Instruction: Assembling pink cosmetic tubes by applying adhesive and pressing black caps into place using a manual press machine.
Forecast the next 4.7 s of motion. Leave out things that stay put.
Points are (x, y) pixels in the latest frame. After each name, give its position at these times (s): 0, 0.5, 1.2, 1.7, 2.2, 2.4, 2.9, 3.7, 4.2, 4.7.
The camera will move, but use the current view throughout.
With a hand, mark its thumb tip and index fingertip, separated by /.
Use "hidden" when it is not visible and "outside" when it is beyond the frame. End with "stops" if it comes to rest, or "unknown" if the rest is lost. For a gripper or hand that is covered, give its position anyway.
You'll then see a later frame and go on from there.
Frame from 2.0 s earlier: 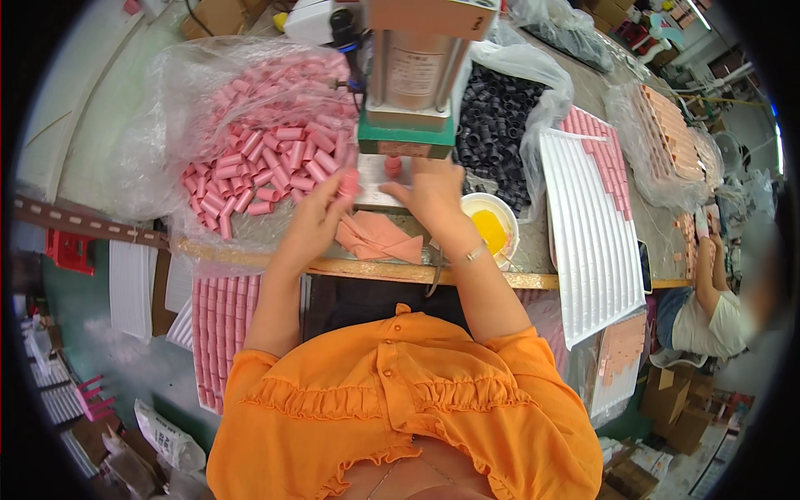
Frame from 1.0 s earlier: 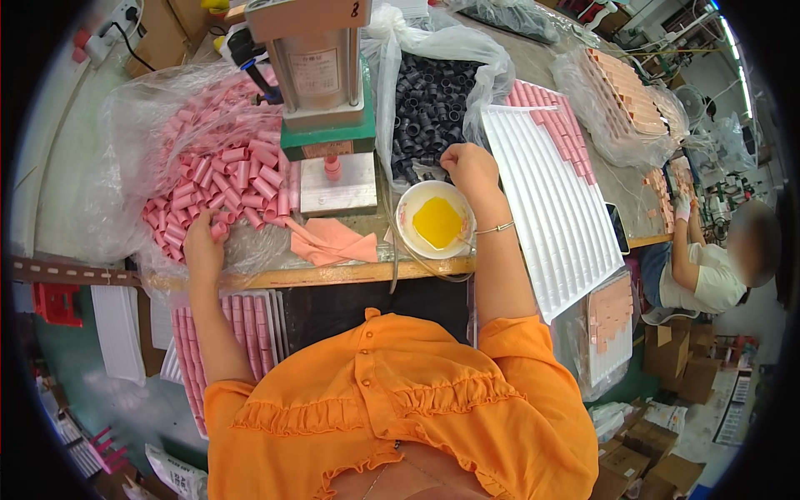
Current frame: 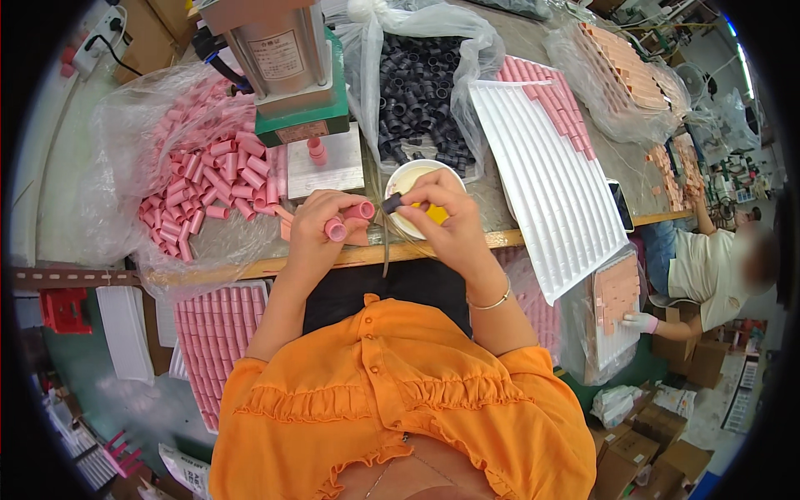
assembled pink tube: (335, 230) (327, 212) (329, 216) (289, 181) (270, 206) (312, 231) (276, 229) (253, 252) (316, 209) (337, 211)
pink tube shell: (360, 211) (350, 199) (359, 201) (327, 196) (296, 190) (342, 228) (279, 211) (253, 231) (331, 196) (342, 198)
black plastic insert: (392, 203) (363, 190) (379, 198) hidden hidden hidden hidden hidden hidden hidden
pink tube body: hidden (554, 113) (397, 198) (361, 176) hidden hidden hidden hidden hidden hidden
pink tube shell: hidden hidden hidden hidden hidden hidden hidden (280, 229) (363, 194) (371, 188)
black plastic insert: hidden hidden hidden hidden hidden hidden hidden (426, 181) (421, 200) (394, 192)
left hand: (365, 223)/(363, 200) (357, 209)/(353, 190) (354, 210)/(350, 194) (318, 175)/(305, 168) (304, 209)/(284, 205) (343, 244)/(321, 228) (286, 222)/(272, 205) (288, 238)/(264, 224) (351, 197)/(351, 189) (363, 190)/(367, 182)
right hand: (403, 215)/(408, 201) (530, 121)/(543, 114) (401, 208)/(400, 177) (357, 191)/(358, 171) (336, 174)/(344, 134) (344, 230)/(343, 209) (410, 152)/(425, 153) (437, 188)/(439, 186) (432, 204)/(424, 204) (401, 209)/(407, 199)

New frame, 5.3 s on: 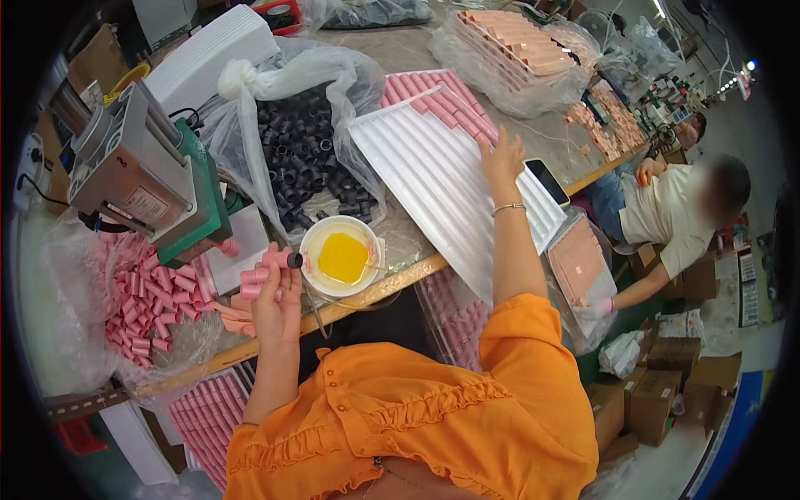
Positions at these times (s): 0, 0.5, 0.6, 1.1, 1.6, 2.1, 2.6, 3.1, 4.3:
assembled pink tube: (252, 290) (244, 307) (246, 312) (228, 305) (206, 306) (264, 377) (262, 499) (277, 498) hidden
pink tube shell: (255, 276) (236, 288) (236, 293) (214, 289) (198, 288) (249, 360) (256, 496) outside hidden
pink tube shell: (276, 259) (264, 266) (267, 270) (239, 273) (215, 276) (258, 339) hidden hidden hidden
pink tube body: (492, 137) (437, 151) (348, 239) (263, 259) hidden hidden hidden hidden hidden
left hand: (271, 266)/(267, 251) (263, 272)/(243, 272) (262, 277)/(242, 279) (241, 282)/(218, 277) (223, 290)/(201, 281) (265, 358)/(241, 349) (265, 495)/(250, 494) (276, 497)/outside (154, 343)/(142, 336)
right hand: (479, 140)/(497, 128) (428, 159)/(442, 144) (351, 236)/(355, 198) (265, 277)/(259, 258) (245, 260)/(235, 227) (254, 344)/(257, 334) (281, 421)/(262, 405) (291, 405)/(272, 392) (338, 209)/(340, 198)

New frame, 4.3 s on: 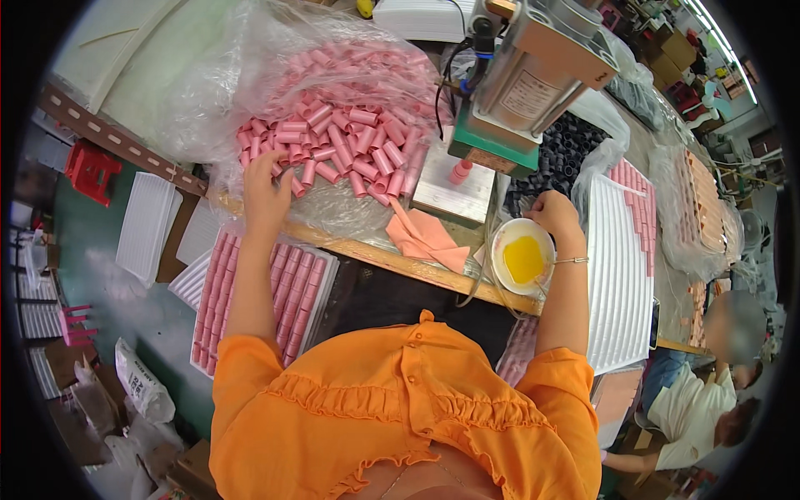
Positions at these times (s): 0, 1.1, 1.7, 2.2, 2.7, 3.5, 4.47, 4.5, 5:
pink tube shell: hidden (442, 227) (487, 238) (460, 218) (455, 202) (431, 164) (360, 177) (335, 167) hidden
black plastic insert: hidden (532, 232) (507, 244) (478, 225) (476, 208) hidden hidden hidden hidden
pink tube body: hidden hidden hidden (635, 203) (624, 193) (459, 177) hidden hidden hidden
left hand: (290, 172)/(284, 155) (445, 240)/(450, 212) (480, 234)/(484, 230) (456, 220)/(458, 213) (453, 205)/(447, 188) (429, 171)/(426, 143) (383, 191)/(370, 182) (360, 178)/(344, 171) (306, 184)/(286, 172)
right hand: (530, 219)/(537, 213) (534, 240)/(536, 239) (514, 257)/(521, 254) (621, 205)/(631, 205) (619, 192)/(623, 199) (454, 183)/(462, 173) (506, 212)/(519, 200) (512, 205)/(526, 195) (530, 180)/(539, 177)

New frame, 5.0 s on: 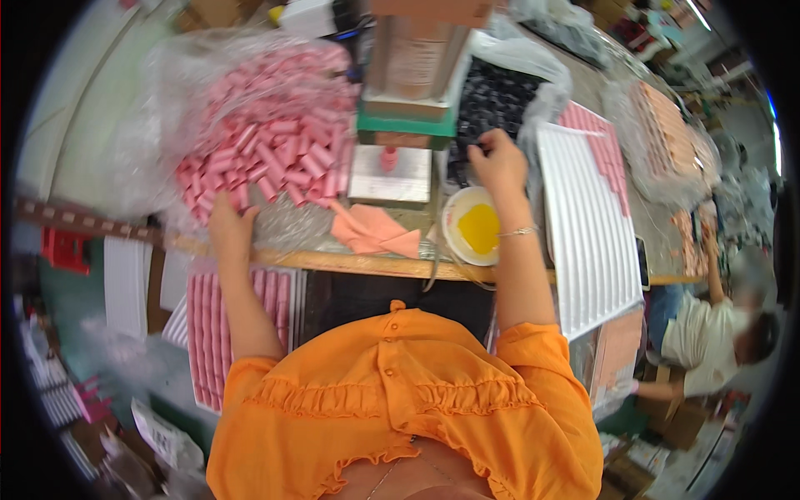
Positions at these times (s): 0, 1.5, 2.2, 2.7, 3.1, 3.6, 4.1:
pink tube shell: hidden (395, 221) (388, 218) (374, 211) (368, 214) (326, 164) (391, 230)
pink tube shell: hidden (422, 213) (421, 210) (420, 202) (397, 211) (347, 154) (417, 243)
black plastic insert: hidden (449, 227) (435, 228) (442, 212) hidden hidden hidden
pink tube body: hidden hidden (611, 183) (516, 217) (414, 217) (391, 162) hidden
left hand: (255, 206)/(233, 199) (416, 216)/(420, 210) (419, 215)/(402, 215) (414, 204)/(389, 210) (406, 220)/(382, 218) (354, 172)/(339, 161) (412, 263)/(399, 239)
right hand: (475, 147)/(485, 141) (454, 241)/(462, 233) (606, 183)/(619, 185) (517, 216)/(537, 185) (420, 229)/(422, 193) (386, 173)/(394, 151) (415, 252)/(416, 232)

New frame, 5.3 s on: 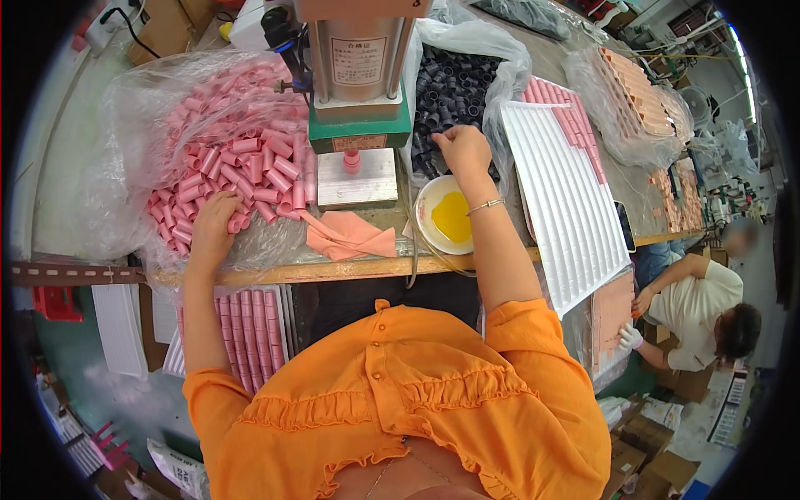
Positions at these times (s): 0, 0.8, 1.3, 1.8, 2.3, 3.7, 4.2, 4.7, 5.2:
pink tube shell: hidden (349, 248) (376, 238) (364, 239) (355, 214) (345, 311) (257, 422) hidden hidden
pink tube shell: hidden (336, 218) (372, 217) (363, 216) (362, 197) (356, 297) (254, 413) hidden hidden
pink tube shell: hidden (365, 215) (389, 202) (372, 201) (397, 188) (363, 275) hidden hidden hidden
black plastic insert: hidden (444, 209) (408, 207) (387, 208) (420, 195) hidden hidden hidden hidden
pink tube body: hidden hidden hidden (570, 138) (496, 181) hidden hidden hidden hidden
left hand: (236, 220)/(239, 206) (349, 215)/(359, 202) (376, 207)/(380, 202) (362, 204)/(364, 198) (387, 195)/(374, 192) (358, 296)/(343, 291) (259, 415)/(251, 416) (266, 403)/(247, 404) (303, 319)/(301, 307)
right hand: (438, 137)/(445, 143) (451, 215)/(454, 211) (413, 226)/(417, 218) (564, 142)/(575, 142) (498, 183)/(509, 169) (361, 282)/(360, 268) (450, 255)/(448, 241) (579, 255)/(591, 240) (580, 298)/(599, 266)

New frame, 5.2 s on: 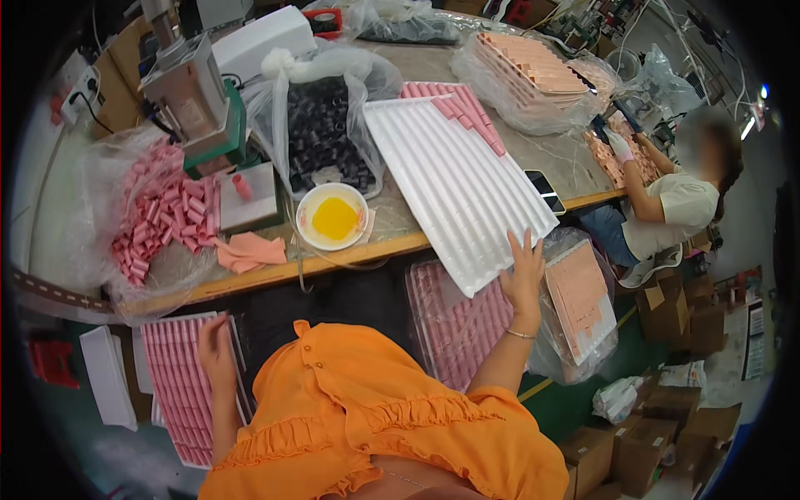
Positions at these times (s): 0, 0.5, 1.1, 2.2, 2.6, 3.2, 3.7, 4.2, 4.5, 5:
white ridged plastic tray: (458, 187) (457, 188) (402, 207) (375, 131) hidden (103, 397) (98, 367) stops
group of pink tubes: (470, 119) (464, 117) (400, 133) (408, 145) stops
left hand: (226, 331)/(224, 321) (419, 203)/(414, 201) (371, 170)/(387, 147) (194, 255)/(213, 170) unknown
right hand: (510, 274)/(515, 233) (525, 246)/(541, 219) (477, 279)/(481, 265) (487, 264)/(515, 240) (430, 241)/(434, 221) (339, 238)/(334, 233) (327, 243)/(321, 237) (379, 208)/(378, 202) (367, 175)/(369, 169) (342, 217)/(345, 212)

